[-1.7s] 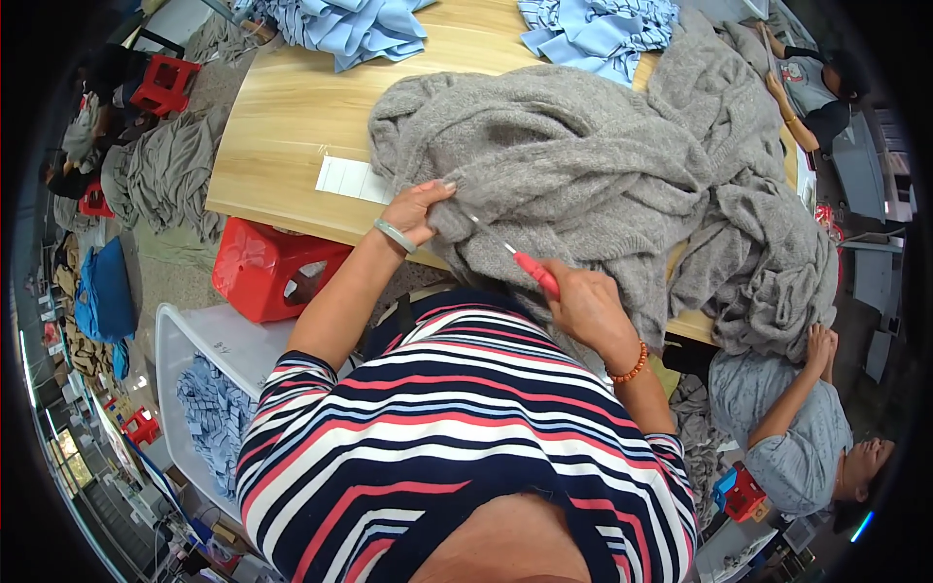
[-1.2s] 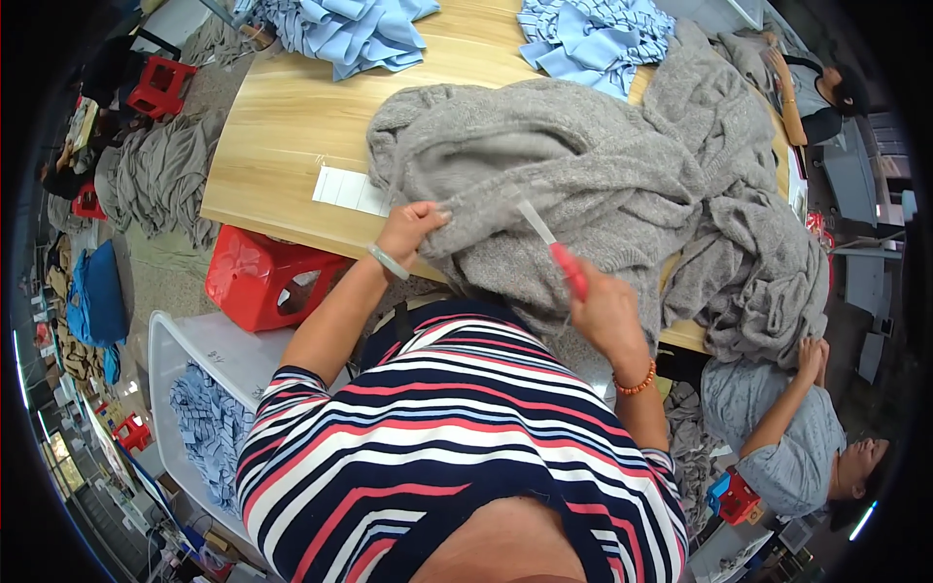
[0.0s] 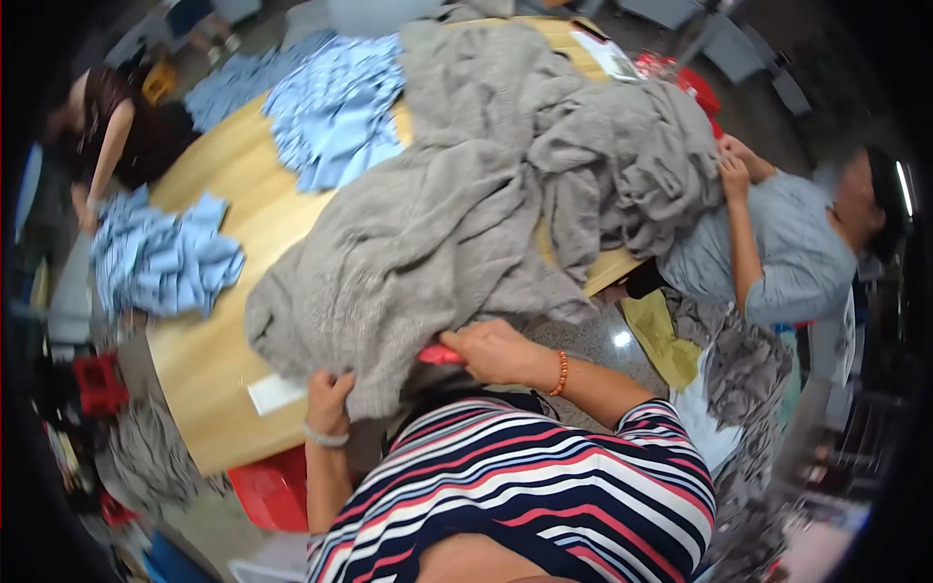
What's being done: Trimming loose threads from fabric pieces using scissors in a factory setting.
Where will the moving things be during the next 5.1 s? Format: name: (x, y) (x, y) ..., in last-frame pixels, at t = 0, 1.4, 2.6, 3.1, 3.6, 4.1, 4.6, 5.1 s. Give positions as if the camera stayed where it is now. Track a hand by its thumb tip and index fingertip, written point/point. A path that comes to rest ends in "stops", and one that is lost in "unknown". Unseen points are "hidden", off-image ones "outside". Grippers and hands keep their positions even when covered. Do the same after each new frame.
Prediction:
red-handled tool with long metal tip: (440, 354) (675, 150) (684, 24) (617, 152) (520, 290) (448, 374) (490, 316) (529, 253)
gray knit cardigan: (357, 299) (398, 279) (398, 279) (398, 279) (398, 279) (397, 285) stops
left hand: (348, 376)/(348, 386) (544, 243)/(542, 239) (515, 270)/(513, 266) (455, 303)/(448, 292) (344, 332)/(301, 323) (300, 341)/(306, 329) (349, 327)/(344, 312) (337, 360)/(335, 339)
right hand: (467, 357)/(457, 344) (678, 163)/(677, 161) (663, 29)/(660, 36) (608, 164)/(605, 166) (536, 297)/(525, 286) (459, 395)/(459, 361) (484, 331)/(488, 308) (525, 260)/(514, 245)

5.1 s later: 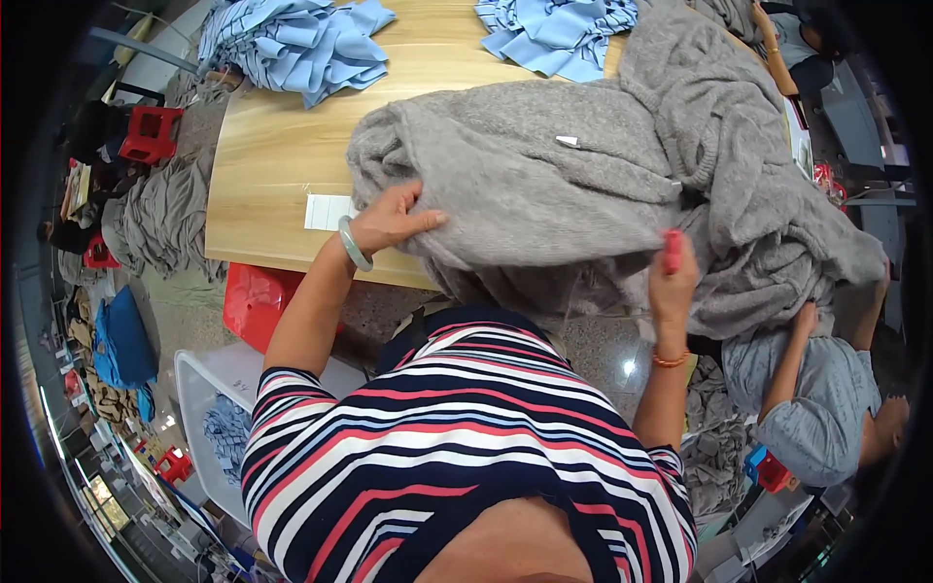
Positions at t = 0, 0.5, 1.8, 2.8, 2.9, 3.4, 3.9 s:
red-handled tool with long metal tip: (672, 248) (739, 158) (849, 181) (726, 135) (781, 134) (701, 60) (662, 220)
gray knit cardigan: (518, 189) (534, 169) (565, 134) (549, 125) (569, 106) (541, 183) (536, 197)
left hand: (444, 218)/(451, 196) (423, 90)/(395, 60) (381, 10)/(400, 15) (429, 34)/(445, 27) (439, 10)/(464, 5) (391, 135)/(387, 122) (509, 223)/(517, 200)
right hand: (665, 251)/(665, 231) (722, 165)/(728, 162) (815, 168)/(811, 159) (717, 149)/(720, 132) (771, 146)/(778, 127) (695, 80)/(714, 75) (649, 236)/(660, 224)

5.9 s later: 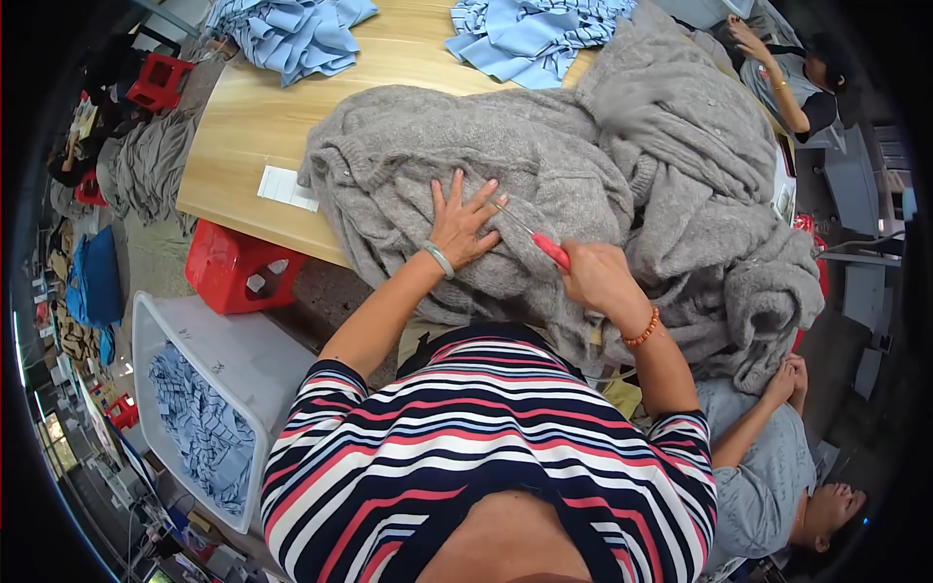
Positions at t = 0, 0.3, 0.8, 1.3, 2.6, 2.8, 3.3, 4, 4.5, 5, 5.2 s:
red-handled tool with long metal tip: (547, 248) (572, 258) (548, 253) (466, 206) (504, 237) (507, 235) (484, 241) (512, 247) (509, 253) (565, 259) (552, 289)
left hand: (496, 235)/(504, 201) (497, 236)/(502, 202) (463, 200)/(459, 167) (455, 207)/(454, 175) (456, 204)/(467, 178) (448, 200)/(458, 176) (409, 162)/(406, 147) (456, 176)/(454, 170) (452, 171)/(441, 179) (500, 192)/(498, 175) (499, 194)/(494, 191)
right hand: (567, 269)/(573, 263) (586, 276)/(593, 270) (563, 271)/(565, 258) (480, 227)/(489, 218) (510, 260)/(519, 258) (514, 259)/(521, 252) (509, 264)/(511, 253) (522, 266)/(529, 261) (520, 269)/(527, 264) (573, 281)/(579, 273) (564, 306)/(570, 298)

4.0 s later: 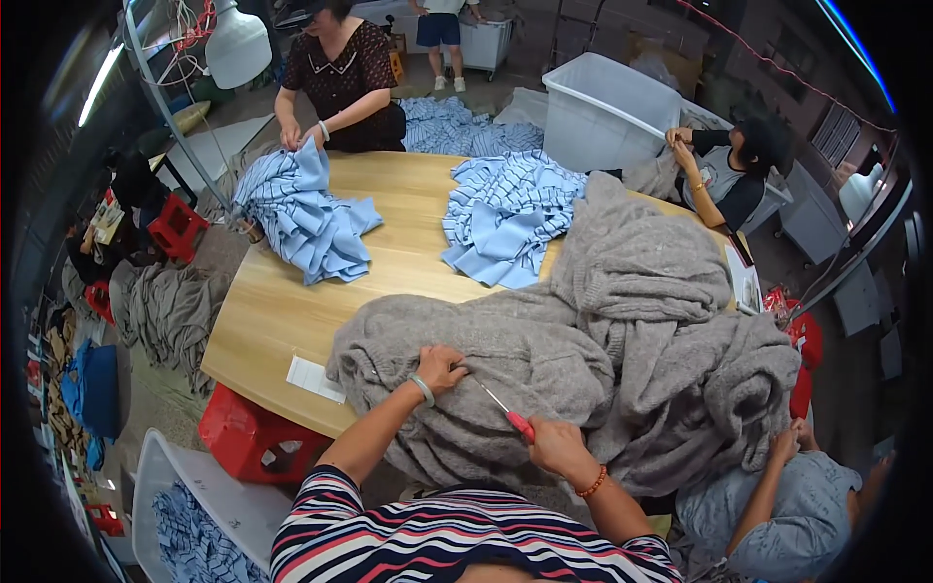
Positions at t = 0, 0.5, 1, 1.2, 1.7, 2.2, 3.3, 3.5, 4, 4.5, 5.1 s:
red-handled tool with long metal tip: (518, 423) (516, 427) (562, 423) (555, 449) (526, 440) (550, 394) (540, 421) (513, 429) (488, 418) (488, 433) (503, 418)
gray knit cardigan: (474, 372) (474, 371) (484, 378) (481, 385) (478, 380) (474, 385) (471, 391) (469, 387) stops
left hand: (463, 371)/(460, 366) (459, 367)/(450, 374) (501, 380)/(497, 367) (501, 382)/(496, 380) (424, 370)/(416, 366) (511, 418)/(518, 398) (389, 402)/(383, 400) (383, 387)/(379, 385) (375, 349)/(382, 347) (388, 363)/(397, 371) (391, 343)/(399, 355)
right hand: (528, 436)/(533, 431) (527, 439)/(531, 434) (572, 438)/(575, 431) (568, 459)/(572, 452) (541, 449)/(535, 437) (537, 411)/(536, 398) (545, 430)/(541, 416) (525, 438)/(516, 420) (497, 429)/(497, 421) (499, 441)/(499, 431) (512, 429)/(513, 420)

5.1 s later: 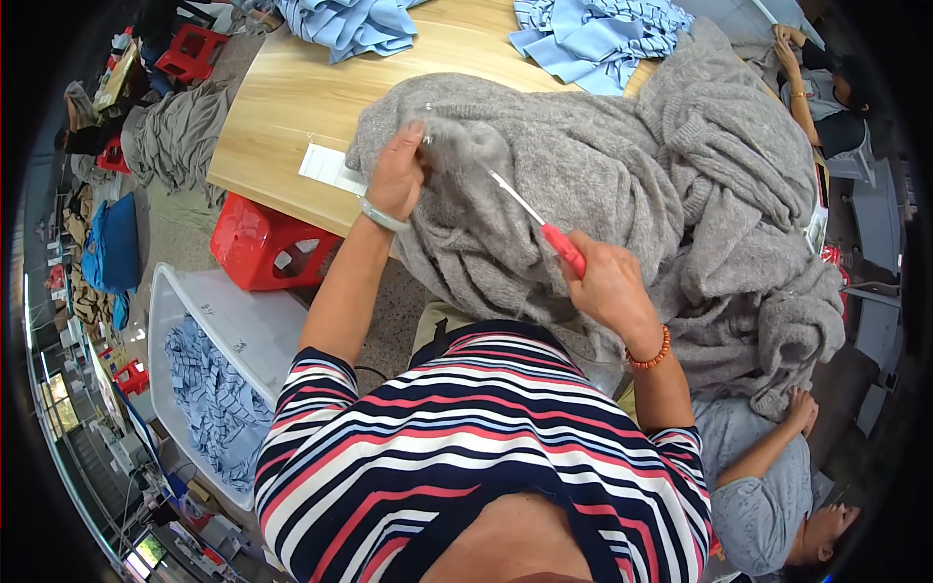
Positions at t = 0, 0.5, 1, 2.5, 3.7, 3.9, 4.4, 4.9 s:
red-handled tool with long metal tip: (560, 245) (566, 267) (553, 307) (573, 215) (639, 328) (611, 283) (619, 187) (587, 294)
gray knit cardigan: (522, 192) (526, 193) (524, 195) (612, 115) stops
gray knit cardigan: hidden hidden hidden (479, 205) (500, 187) (488, 218) (494, 211) (506, 207)
left hand: (432, 124)/(441, 140) (478, 205)/(471, 210) (489, 176)/(491, 174) (470, 267)/(465, 264) (316, 111)/(332, 98) (353, 198)/(348, 183) (392, 133)/(401, 111) (365, 165)/(383, 144)
right hand: (568, 263)/(571, 252) (575, 287)/(577, 276) (570, 320)/(566, 302) (565, 236)/(577, 204) (631, 346)/(622, 330) (607, 297)/(604, 281) (623, 206)/(622, 184) (600, 307)/(593, 286)

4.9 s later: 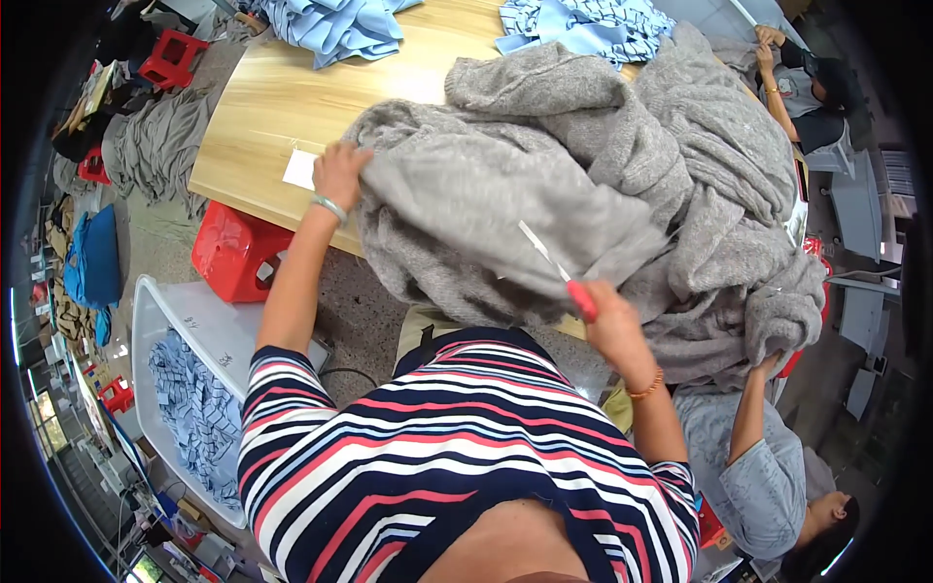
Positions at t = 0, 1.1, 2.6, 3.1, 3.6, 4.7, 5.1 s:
red-handled tool with long metal tip: (579, 296) (565, 296) (583, 224) (563, 257) (471, 248) (497, 260) (532, 270)
gray knit cardigan: (496, 211) (483, 211) (478, 219) (475, 221) (475, 215) (485, 218) (486, 221)
left hand: (352, 172)/(370, 150) (405, 216)/(399, 185) (394, 206)/(389, 187) (398, 176)/(400, 174) (392, 181)/(396, 179) (427, 185)/(426, 196) (453, 212)/(453, 198)
right hand: (591, 308)/(584, 287) (568, 312)/(558, 291) (582, 242)/(581, 220) (566, 267)/(563, 242) (485, 260)/(489, 249) (510, 276)/(512, 264) (538, 281)/(537, 265)

